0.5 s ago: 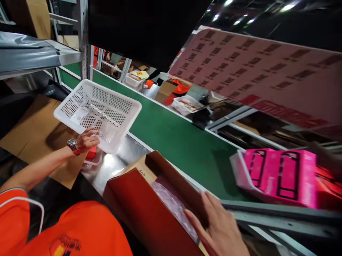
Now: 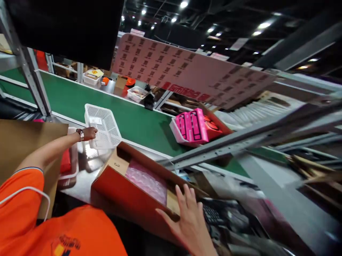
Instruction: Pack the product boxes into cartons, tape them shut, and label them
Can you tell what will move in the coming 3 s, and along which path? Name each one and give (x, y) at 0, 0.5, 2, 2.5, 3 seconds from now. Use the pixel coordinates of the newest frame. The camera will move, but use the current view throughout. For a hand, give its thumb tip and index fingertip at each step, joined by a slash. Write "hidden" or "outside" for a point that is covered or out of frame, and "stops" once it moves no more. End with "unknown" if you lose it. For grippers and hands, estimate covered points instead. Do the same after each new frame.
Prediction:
long brown carton: (144, 188) (144, 186) (143, 204) (167, 216) (164, 214)
white perforated plastic basket: (80, 130) (96, 135) (99, 139) stops
yellow tape dispenser with tape roll: hidden hidden hidden (263, 235) (188, 194)
right hand: (158, 205)/(176, 185) (160, 195)/(182, 180) unknown

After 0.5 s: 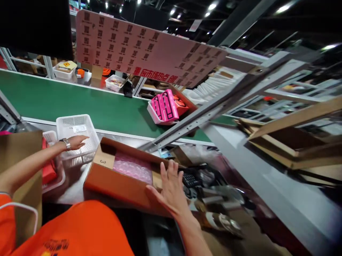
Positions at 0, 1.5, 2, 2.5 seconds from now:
long brown carton: (131, 178) (133, 193) (155, 198) (152, 196)
yellow tape dispenser with tape roll: hidden hidden (226, 190) (169, 173)
left hand: (96, 143)/(94, 134) (114, 172)/(103, 163) (130, 164)/(122, 159) (134, 160)/(127, 149)

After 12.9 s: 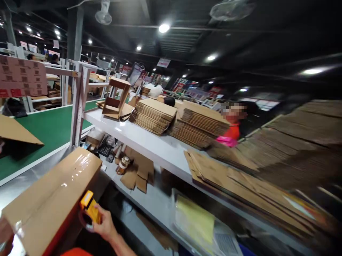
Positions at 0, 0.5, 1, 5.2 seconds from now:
long brown carton: hidden (49, 175) (68, 167) (49, 189)
yellow tape dispenser with tape roll: (90, 211) (89, 190) (88, 174) outside

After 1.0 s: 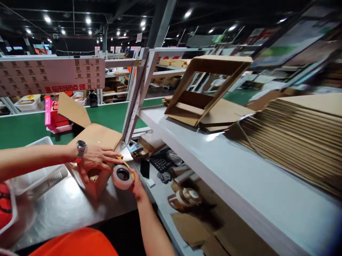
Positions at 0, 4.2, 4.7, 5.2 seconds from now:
long brown carton: (96, 156) (79, 166) (92, 166) (114, 170)
yellow tape dispenser with tape roll: (123, 174) (82, 245) hidden hidden
left hand: (92, 192)/(110, 176) (81, 196)/(84, 162) (68, 175)/(66, 160) (112, 154)/(100, 144)
right hand: (129, 167)/(121, 169) (80, 232)/(82, 223) unknown

